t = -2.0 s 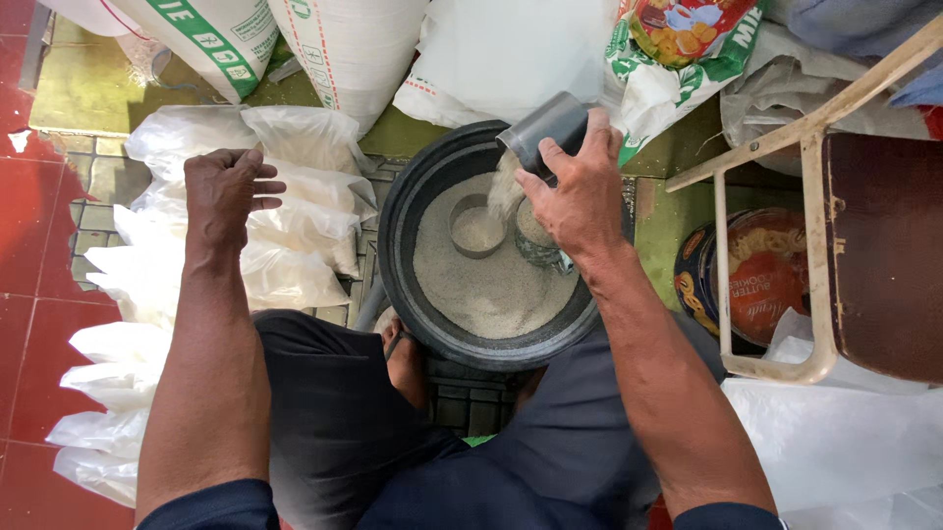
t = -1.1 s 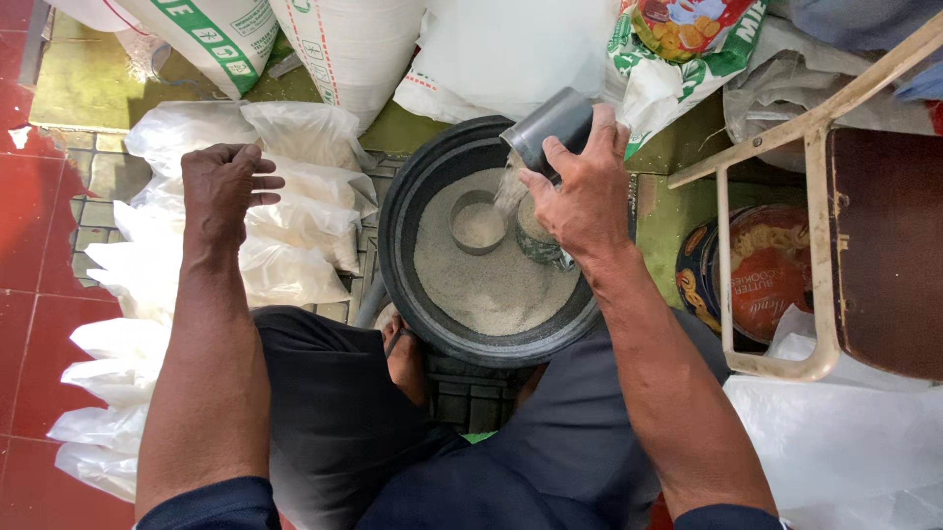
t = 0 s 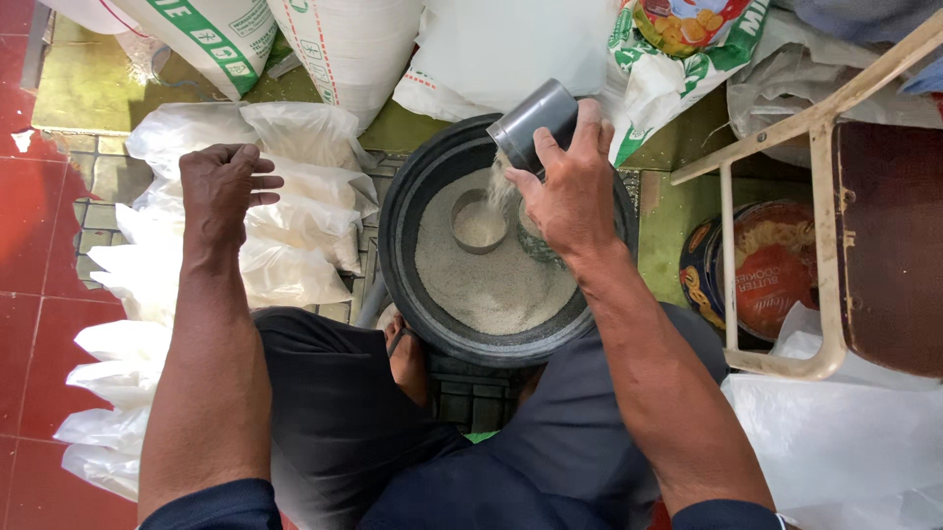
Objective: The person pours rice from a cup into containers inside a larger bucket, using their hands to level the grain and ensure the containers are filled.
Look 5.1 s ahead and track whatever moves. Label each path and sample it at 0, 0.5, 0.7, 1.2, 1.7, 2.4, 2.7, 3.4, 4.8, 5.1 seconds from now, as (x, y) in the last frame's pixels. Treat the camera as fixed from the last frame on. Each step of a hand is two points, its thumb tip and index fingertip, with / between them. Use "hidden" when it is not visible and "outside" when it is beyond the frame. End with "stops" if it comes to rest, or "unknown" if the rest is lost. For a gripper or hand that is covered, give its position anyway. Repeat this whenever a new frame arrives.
small dark gray measuring cup: (535, 125) (514, 128) (525, 130) (526, 141) (537, 121) (535, 125) (526, 130) (528, 126) (465, 293) (464, 296)
green and white marbled enamel mug: (536, 237) (536, 237) (536, 237) (536, 237) (536, 237) (536, 237) (536, 237) (536, 237) (536, 237) (572, 210)
left hand: (254, 145)/(257, 155) (254, 148)/(267, 155) (254, 148)/(266, 155) (253, 150)/(267, 155) (253, 149)/(267, 155) (251, 148)/(265, 154) (250, 149)/(265, 152) (243, 146)/(258, 150) (438, 277)/(432, 284) (453, 284)/(440, 287)
right hand: (510, 172)/(544, 133) (495, 186)/(523, 142) (503, 185)/(535, 142) (505, 193)/(537, 152) (513, 174)/(546, 132) (511, 179)/(546, 136) (506, 184)/(539, 137) (506, 185)/(540, 139) (491, 294)/(489, 299) (562, 252)/(573, 260)

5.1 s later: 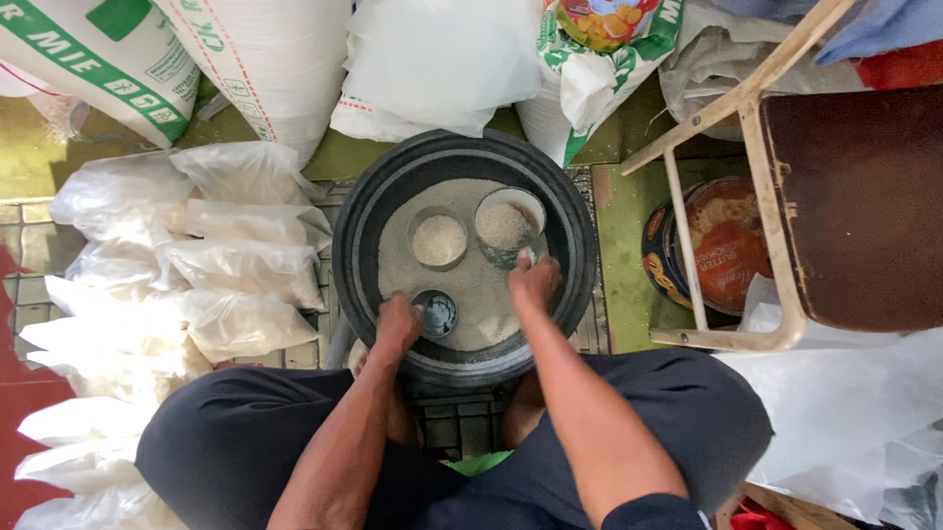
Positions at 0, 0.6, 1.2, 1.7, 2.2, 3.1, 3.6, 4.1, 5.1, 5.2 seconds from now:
small dark gray measuring cup: (433, 314) (442, 305) (417, 303) (417, 303) (417, 303) (431, 303) (456, 302) (452, 304) (448, 317) (448, 317)
green and white marbled enamel mug: (510, 227) (506, 233) (507, 214) (510, 226) (507, 286) (545, 266) (541, 262) (510, 303) (479, 409) (468, 422)
left hand: (420, 303)/(407, 308) (428, 313)/(426, 311) (439, 300)/(436, 302) (479, 310)/(459, 293) (475, 308)/(483, 313) (416, 300)/(416, 297) (451, 310)/(445, 316) (446, 315)/(437, 319) (374, 301)/(355, 277) (362, 300)/(339, 291)
right hand: (523, 257)/(535, 263) (524, 252)/(527, 261) (497, 260)/(507, 255) (498, 269)/(510, 282) (498, 315)/(506, 313) (557, 258)/(582, 263) (543, 278)/(562, 284) (518, 295)/(539, 292) (519, 308)/(536, 304) (520, 311)/(536, 308)

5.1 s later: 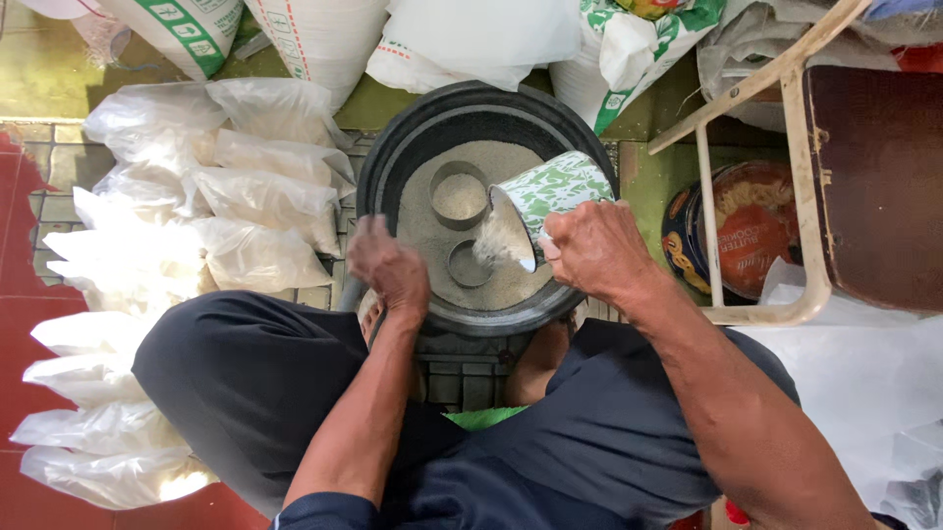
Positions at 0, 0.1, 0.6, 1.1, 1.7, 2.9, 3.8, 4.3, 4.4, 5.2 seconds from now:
green and white marbled enamel mug: (550, 205) (548, 205) (543, 201) (542, 205) (536, 200) (543, 193) (543, 190) stops
left hand: (397, 247)/(381, 220) (385, 247)/(363, 235) (388, 255)/(371, 257) (389, 258)/(365, 256) stops

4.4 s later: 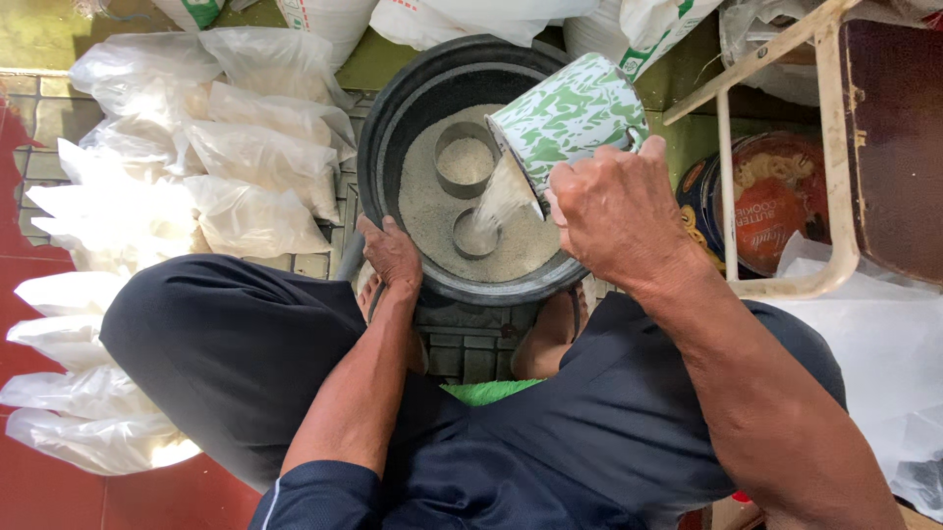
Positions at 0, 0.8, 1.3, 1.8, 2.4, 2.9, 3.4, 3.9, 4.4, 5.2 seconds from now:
green and white marbled enamel mug: (566, 127) (567, 125) (552, 126) (545, 126) (559, 132) (545, 130) (540, 133) (533, 134) stops
right hand: (561, 206)/(571, 201) (562, 203)/(570, 204) (555, 213)/(563, 211) (555, 221)/(556, 213) (565, 222)/(567, 218) (560, 216)/(560, 213) (557, 221)/(558, 218) stops

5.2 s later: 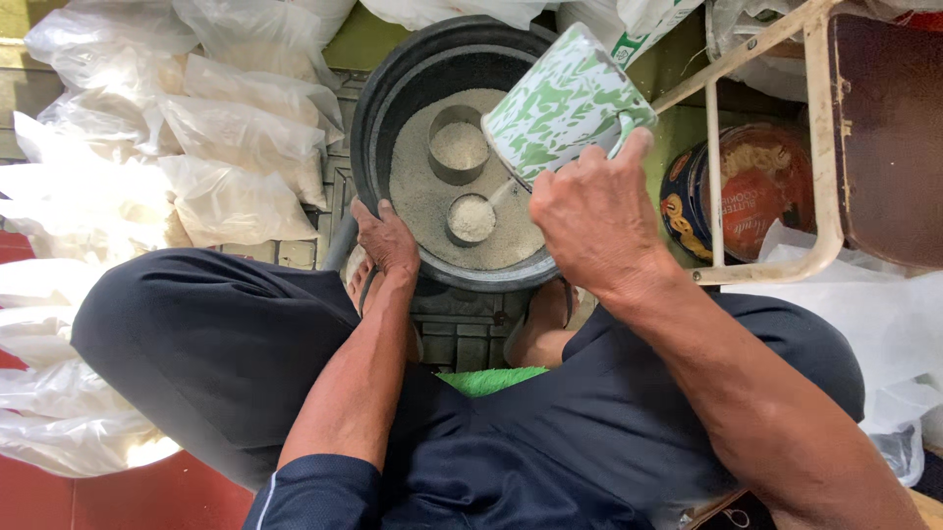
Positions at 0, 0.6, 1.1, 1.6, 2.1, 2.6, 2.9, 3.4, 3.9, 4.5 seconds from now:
green and white marbled enamel mug: (566, 106) (566, 114) (538, 115) (541, 130) stops
right hand: (560, 193)/(567, 199) (578, 139)/(590, 156) (552, 146)/(548, 157) (542, 198)/(549, 206) (489, 265)/(500, 253) (506, 211)/(503, 201) (487, 193)/(488, 182) (500, 170)/(500, 166) (510, 171)/(505, 172) (497, 245)/(498, 232)

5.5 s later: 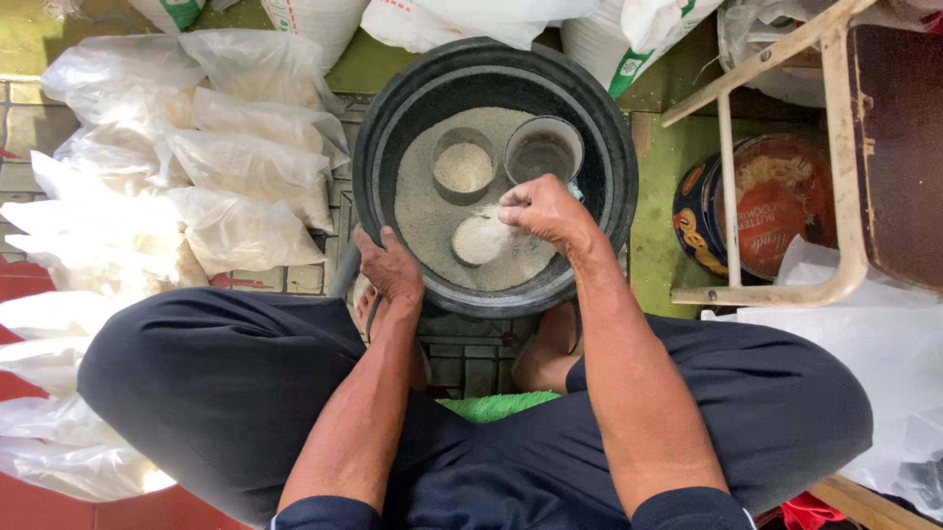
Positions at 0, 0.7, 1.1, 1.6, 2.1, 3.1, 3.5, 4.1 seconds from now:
small dark gray measuring cup: (477, 241) (477, 241) (470, 242) (479, 221) (478, 214) (544, 160) (565, 116) (544, 88)
left hand: (384, 230)/(359, 226) (385, 232)/(360, 228) (384, 231)/(357, 224) (430, 199)/(418, 203) (451, 190)/(461, 195) (377, 212)/(347, 188) (380, 226)/(345, 199) (380, 226)/(344, 201)
right hand: (501, 218)/(496, 210) (503, 229)/(502, 219) (455, 257)/(481, 214) (472, 247)/(488, 196) (475, 241)/(501, 189) (555, 166)/(568, 142) (586, 117)/(590, 92) (556, 94)/(581, 64)

